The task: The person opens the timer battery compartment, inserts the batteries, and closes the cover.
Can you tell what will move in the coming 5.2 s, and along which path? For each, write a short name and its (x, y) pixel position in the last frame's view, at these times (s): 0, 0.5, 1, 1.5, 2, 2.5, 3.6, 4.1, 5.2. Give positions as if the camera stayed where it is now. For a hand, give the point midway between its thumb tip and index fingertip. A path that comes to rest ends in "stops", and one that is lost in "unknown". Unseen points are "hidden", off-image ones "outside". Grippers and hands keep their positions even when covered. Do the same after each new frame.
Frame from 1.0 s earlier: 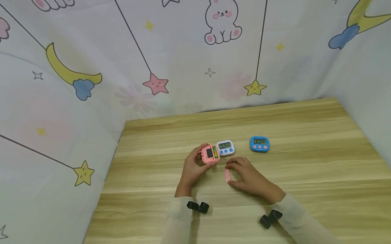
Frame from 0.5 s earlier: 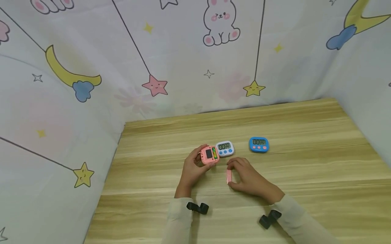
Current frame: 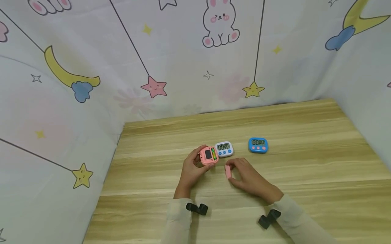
pink battery cover: (228, 171) (228, 169) (229, 165) (226, 157) (219, 150) (218, 153) stops
right hand: (223, 171) (223, 167) (224, 163) (223, 153) (217, 146) stops

